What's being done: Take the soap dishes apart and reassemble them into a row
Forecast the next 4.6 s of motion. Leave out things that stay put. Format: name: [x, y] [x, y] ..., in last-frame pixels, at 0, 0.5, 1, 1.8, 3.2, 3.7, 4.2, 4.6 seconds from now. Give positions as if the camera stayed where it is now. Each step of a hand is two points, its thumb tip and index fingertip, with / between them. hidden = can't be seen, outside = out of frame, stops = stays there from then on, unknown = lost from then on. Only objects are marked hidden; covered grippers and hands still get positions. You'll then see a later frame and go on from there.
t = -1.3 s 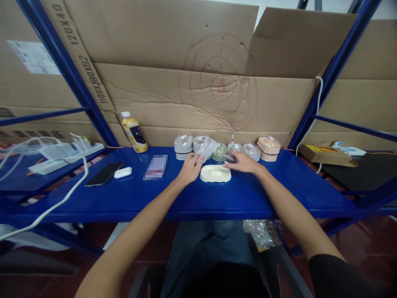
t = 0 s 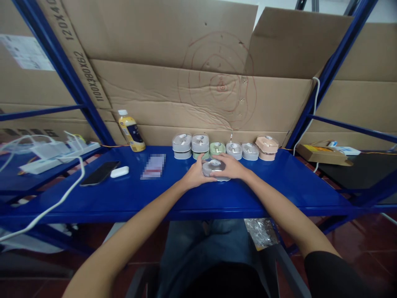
gray soap dish with clear lid: [214, 168] [213, 169] [239, 139] [250, 143] stops
green soap dish with clear lid: [218, 149] [218, 149] [218, 149] [218, 149] [216, 169] [215, 170] [214, 165] [216, 171]
left hand: [217, 180]/[207, 154] [216, 179]/[211, 161] [207, 162]/[200, 149] [207, 165]/[204, 156] [214, 185]/[212, 154] [212, 172]/[214, 170] [208, 165]/[210, 164] [214, 179]/[214, 167]
right hand: [210, 177]/[210, 158] [217, 182]/[212, 158] [236, 146]/[245, 134] [236, 145]/[246, 137] [219, 175]/[214, 156] [228, 162]/[228, 151] [233, 146]/[234, 140] [224, 160]/[224, 147]

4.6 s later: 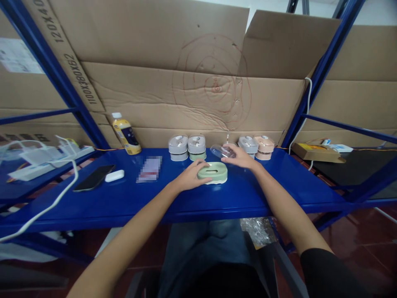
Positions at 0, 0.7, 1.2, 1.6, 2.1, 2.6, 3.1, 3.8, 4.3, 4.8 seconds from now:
green soap dish with clear lid: [213, 172] [213, 172] [212, 173] [210, 172] [228, 138] [228, 143] stops
gray soap dish with clear lid: [197, 144] [197, 144] [197, 144] [197, 144] [197, 144] [197, 144] [196, 144] [209, 165] [213, 172] [213, 172]
left hand: [212, 180]/[211, 168] [212, 185]/[206, 153] [212, 187]/[208, 157] [210, 186]/[209, 160] [203, 165]/[197, 149] [204, 166]/[201, 155] [191, 156]/[190, 151] [200, 161]/[196, 151] [214, 184]/[206, 156] [215, 185]/[207, 156]
right hand: [221, 160]/[221, 148] [214, 183]/[205, 162] [213, 184]/[204, 163] [215, 187]/[205, 162] [224, 147]/[233, 133] [223, 144]/[233, 138] [199, 155]/[195, 140] [222, 173]/[217, 158] [223, 183]/[215, 159] [218, 169]/[215, 156]

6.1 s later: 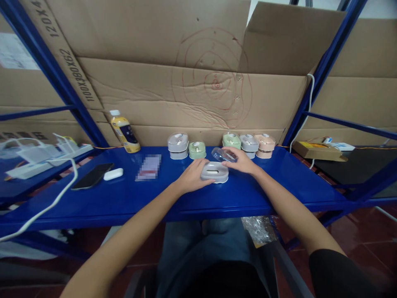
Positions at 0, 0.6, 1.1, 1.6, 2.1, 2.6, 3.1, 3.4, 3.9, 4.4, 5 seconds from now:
gray soap dish with clear lid: [215, 172] [213, 170] [218, 167] [211, 151] stops
green soap dish with clear lid: [197, 150] [197, 150] [197, 150] [197, 150] [192, 154] [206, 171] [213, 171] [209, 165] [215, 172] stops
left hand: [214, 181]/[211, 164] [216, 184]/[207, 155] [203, 167]/[202, 156] [202, 164]/[202, 158] [189, 159]/[191, 153] [205, 164]/[200, 151] [213, 180]/[215, 172] [202, 160]/[204, 157] [214, 181]/[213, 166] [215, 184]/[206, 151] [216, 188]/[212, 157]
right hand: [222, 163]/[221, 150] [209, 182]/[206, 162] [224, 180]/[219, 161] [214, 158]/[214, 148] [196, 167]/[196, 155] [205, 180]/[207, 160] [227, 157]/[229, 149] [229, 150]/[229, 147] [221, 164]/[221, 149] [212, 182]/[209, 159] [210, 185]/[207, 161]

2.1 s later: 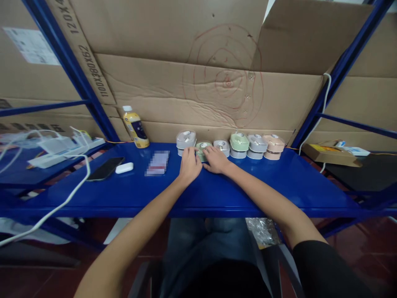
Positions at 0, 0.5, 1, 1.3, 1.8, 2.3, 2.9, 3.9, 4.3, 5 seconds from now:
green soap dish with clear lid: [203, 151] [216, 169] [220, 170] [216, 164] [222, 171] [222, 169] [221, 172] [220, 171] [218, 169] [219, 139]
left hand: [196, 157]/[199, 151] [213, 162]/[208, 149] [220, 179]/[221, 171] [210, 158]/[211, 155] [221, 180]/[220, 165] [222, 183]/[214, 150] [223, 187]/[219, 156] [222, 188]/[219, 158] [215, 180]/[214, 156] [196, 152]/[189, 142]
right hand: [203, 165]/[203, 153] [212, 178]/[214, 158] [234, 156]/[236, 148] [237, 150]/[236, 146] [229, 163]/[228, 148] [219, 180]/[217, 157] [217, 183]/[214, 160] [215, 184]/[213, 161] [224, 183]/[219, 158] [213, 144]/[223, 135]

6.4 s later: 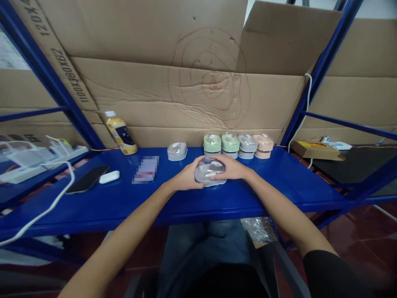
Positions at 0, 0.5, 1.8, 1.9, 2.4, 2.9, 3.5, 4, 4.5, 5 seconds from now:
gray soap dish with clear lid: [210, 171] [210, 173] [208, 172] [208, 172] [207, 173] [192, 169] [197, 152] stops
gray soap dish with clear lid: [177, 151] [177, 151] [177, 151] [177, 151] [177, 151] [177, 151] [179, 151] [189, 168] [218, 169] [215, 172]
left hand: [205, 185]/[206, 156] [208, 179]/[210, 174] [210, 187]/[204, 157] [210, 187]/[204, 157] [209, 187]/[206, 159] [191, 178]/[188, 167] [198, 159]/[189, 144] [192, 184]/[187, 170] [211, 184]/[210, 157] [208, 175]/[209, 171]
right hand: [211, 180]/[207, 158] [217, 161]/[219, 149] [208, 185]/[205, 161] [208, 185]/[204, 161] [206, 185]/[202, 162] [210, 168]/[210, 156] [209, 168]/[209, 161] [206, 176]/[205, 160] [210, 178]/[209, 156] [218, 156]/[220, 147]

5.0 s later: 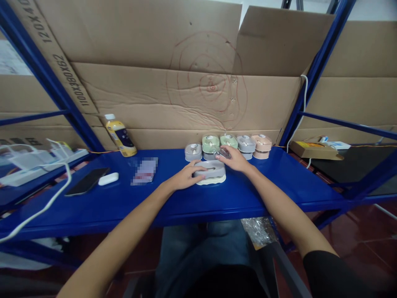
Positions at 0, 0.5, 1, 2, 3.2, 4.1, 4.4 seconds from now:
gray soap dish with clear lid: [210, 171] [211, 172] [209, 170] [203, 175] [193, 144] [193, 144] [187, 144]
gray soap dish with clear lid: [247, 155] [247, 155] [247, 155] [247, 155] [247, 155] [243, 155] [239, 155]
left hand: [206, 176]/[208, 172] [206, 178]/[209, 173] [208, 181]/[202, 157] [202, 187]/[197, 167] [197, 142]/[186, 141] [198, 152]/[184, 140] [193, 151]/[179, 141]
right hand: [216, 157]/[219, 148] [219, 151]/[221, 144] [207, 179]/[205, 159] [216, 157]/[213, 160] [267, 141]/[269, 143] [260, 143]/[265, 144] [254, 144]/[261, 144]

